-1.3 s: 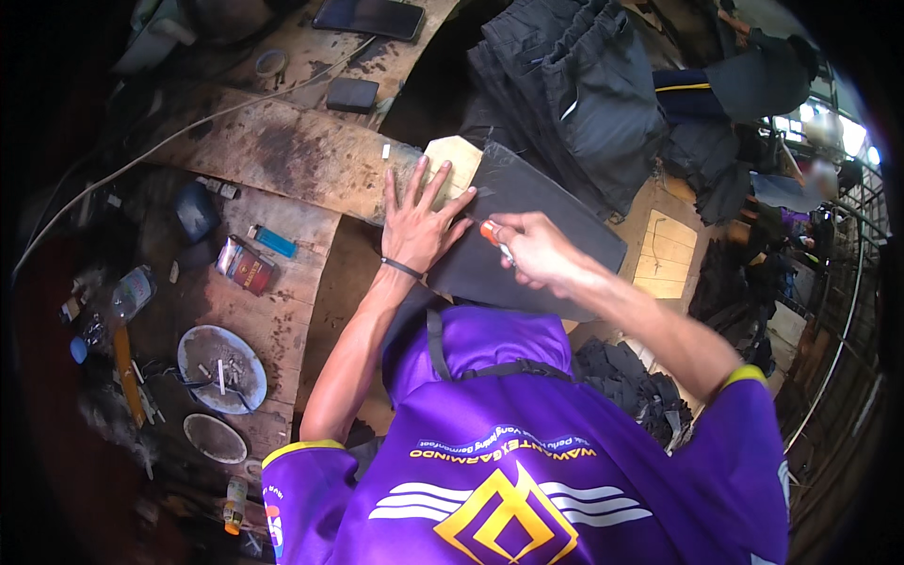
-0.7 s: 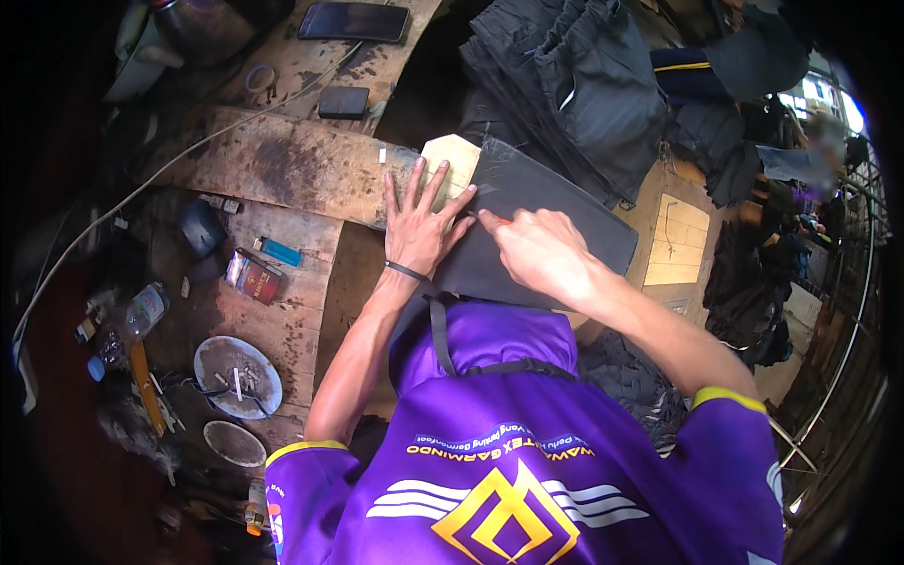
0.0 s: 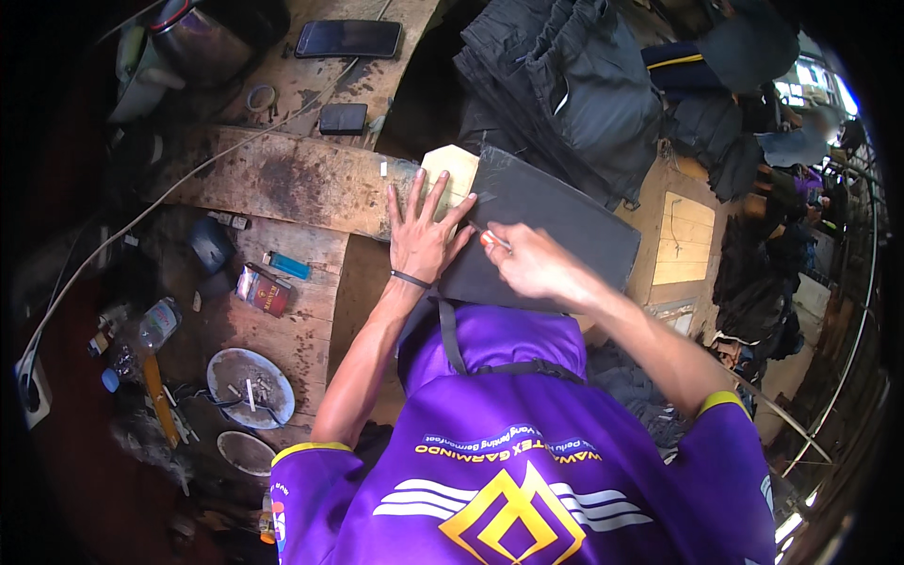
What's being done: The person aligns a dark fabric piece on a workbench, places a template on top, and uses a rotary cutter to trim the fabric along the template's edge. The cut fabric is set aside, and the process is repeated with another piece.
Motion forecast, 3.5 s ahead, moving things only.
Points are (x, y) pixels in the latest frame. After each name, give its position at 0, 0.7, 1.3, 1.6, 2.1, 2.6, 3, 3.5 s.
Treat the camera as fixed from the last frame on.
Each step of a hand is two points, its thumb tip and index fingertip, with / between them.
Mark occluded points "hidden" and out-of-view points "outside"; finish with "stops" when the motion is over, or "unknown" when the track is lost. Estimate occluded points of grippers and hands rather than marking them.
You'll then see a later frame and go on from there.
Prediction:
orange and silver cutter knife: (490, 237) (492, 245) (529, 183) (551, 146) (431, 99) (248, 107) (248, 108) (285, 230)
left hand: (469, 228)/(476, 195) (470, 234)/(459, 185) (468, 228)/(451, 186) (494, 266)/(492, 224) (542, 253)/(529, 204) (476, 276)/(467, 251) (386, 295)/(381, 297) (320, 289)/(314, 270)
right hand: (496, 245)/(490, 232) (497, 264)/(490, 263) (506, 249)/(492, 225) (554, 161)/(556, 140) (438, 112)/(426, 80) (259, 114)/(248, 92) (249, 110)/(252, 88) (309, 227)/(317, 207)

